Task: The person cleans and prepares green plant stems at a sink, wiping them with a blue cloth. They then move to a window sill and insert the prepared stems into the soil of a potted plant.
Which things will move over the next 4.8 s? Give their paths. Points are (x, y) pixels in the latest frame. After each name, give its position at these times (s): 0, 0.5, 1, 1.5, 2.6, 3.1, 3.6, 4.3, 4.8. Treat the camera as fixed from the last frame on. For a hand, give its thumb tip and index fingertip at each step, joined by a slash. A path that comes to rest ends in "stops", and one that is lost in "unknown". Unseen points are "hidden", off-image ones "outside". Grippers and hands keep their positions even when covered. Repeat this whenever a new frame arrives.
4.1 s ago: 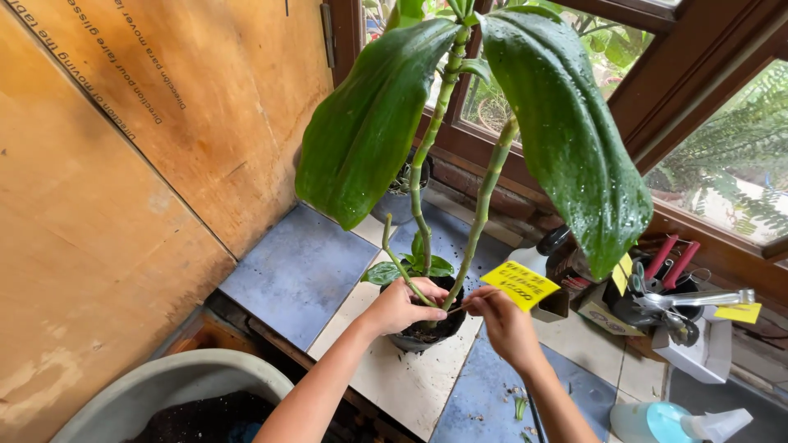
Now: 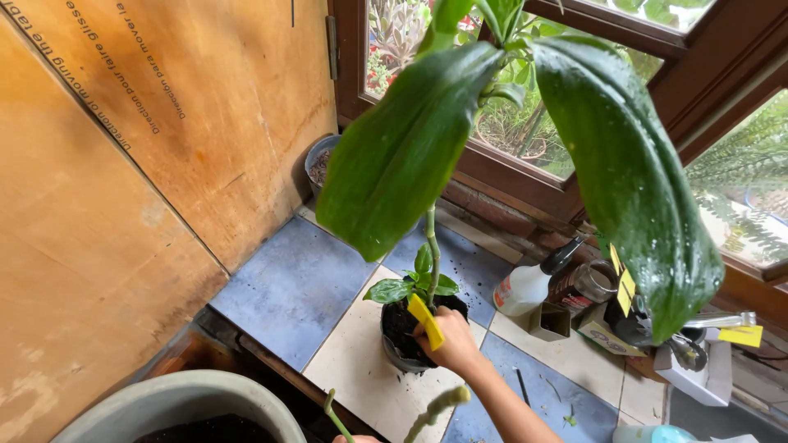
forked green stem cutting: hidden hidden (443, 405) (552, 334) (468, 292) (470, 298) (462, 312) (464, 320) (452, 330)
yellow plant label on a stick: (426, 322) (433, 320) (440, 317) (573, 299) (535, 370) stops
right hand: (425, 338)/(415, 338) (429, 338)/(421, 335) (427, 338)/(422, 334) (507, 314)/(508, 306) (511, 386)/(536, 412) (443, 336)/(441, 302) (433, 337)/(430, 331) (427, 342)/(427, 338) (422, 346)/(422, 342)

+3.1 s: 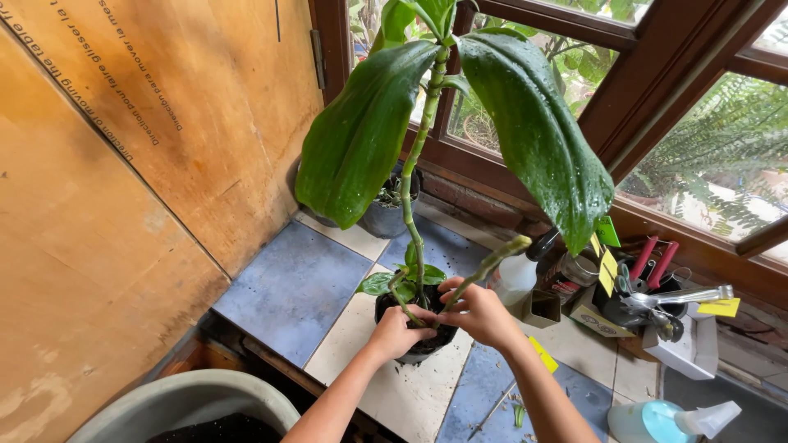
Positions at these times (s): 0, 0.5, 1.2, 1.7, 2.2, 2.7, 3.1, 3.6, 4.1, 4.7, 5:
forked green stem cutting: (465, 284) (460, 298) (461, 305) (451, 316) (448, 319) (440, 317) (437, 311) (446, 305) (445, 311) (438, 309) (438, 309)
left hand: (436, 333)/(439, 319) (435, 332)/(436, 319) (412, 327)/(407, 312) (407, 328)/(408, 321) (406, 331)/(405, 322) (404, 329)/(403, 322) (404, 327)/(400, 316) (395, 321)/(387, 307) (394, 324)/(384, 307) (415, 365)/(392, 341) (422, 364)/(416, 335)
right hand: (442, 321)/(440, 290) (434, 325)/(431, 320) (429, 330)/(428, 326) (424, 335)/(424, 331) (422, 338)/(422, 333) (421, 336)/(420, 332) (421, 338)/(421, 330) (427, 326)/(429, 320) (428, 328)/(430, 321) (431, 376)/(428, 326) (442, 368)/(424, 334)

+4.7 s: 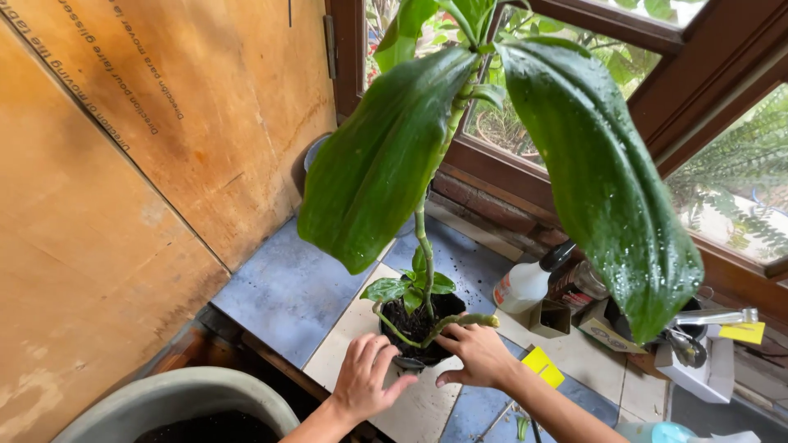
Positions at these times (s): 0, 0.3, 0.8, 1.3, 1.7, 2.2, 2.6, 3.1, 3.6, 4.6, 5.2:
left hand: (419, 377)/(396, 351) (425, 374)/(421, 344) (406, 354)/(419, 341) (409, 353)/(419, 341) (411, 359)/(420, 346) (423, 386)/(405, 355) (419, 395)/(409, 353) (436, 380)/(416, 369) (437, 382)/(418, 371) (403, 368)/(411, 376) (403, 367)/(409, 370)
right hand: (434, 387)/(433, 335) (445, 379)/(428, 343) (445, 379)/(428, 346) (436, 369)/(439, 357) (440, 365)/(441, 374) (455, 375)/(421, 331) (448, 371)/(409, 338) (449, 345)/(440, 352) (452, 360)/(428, 366) (455, 354)/(436, 362) (452, 350)/(437, 358)

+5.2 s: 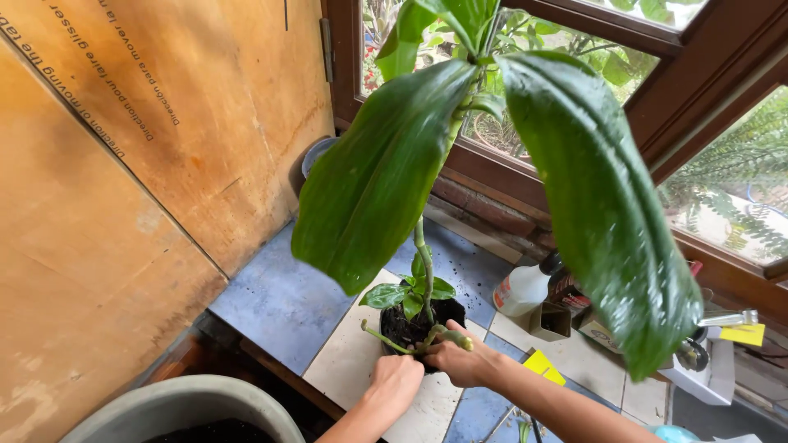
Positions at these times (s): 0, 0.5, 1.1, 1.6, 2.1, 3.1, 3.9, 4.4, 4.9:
left hand: (403, 378)/(409, 381) (410, 378)/(415, 382) (423, 385)/(412, 378) (419, 386)/(403, 382) (408, 389)/(396, 350) (437, 389)/(404, 347) (432, 384)/(422, 358) outside outside
right hand: (453, 361)/(438, 369) (445, 361)/(430, 366) (442, 367)/(433, 357) (438, 395)/(438, 367) (453, 385)/(417, 330) (445, 389)/(440, 338) (469, 371)/(437, 349) (584, 436)/outside outside

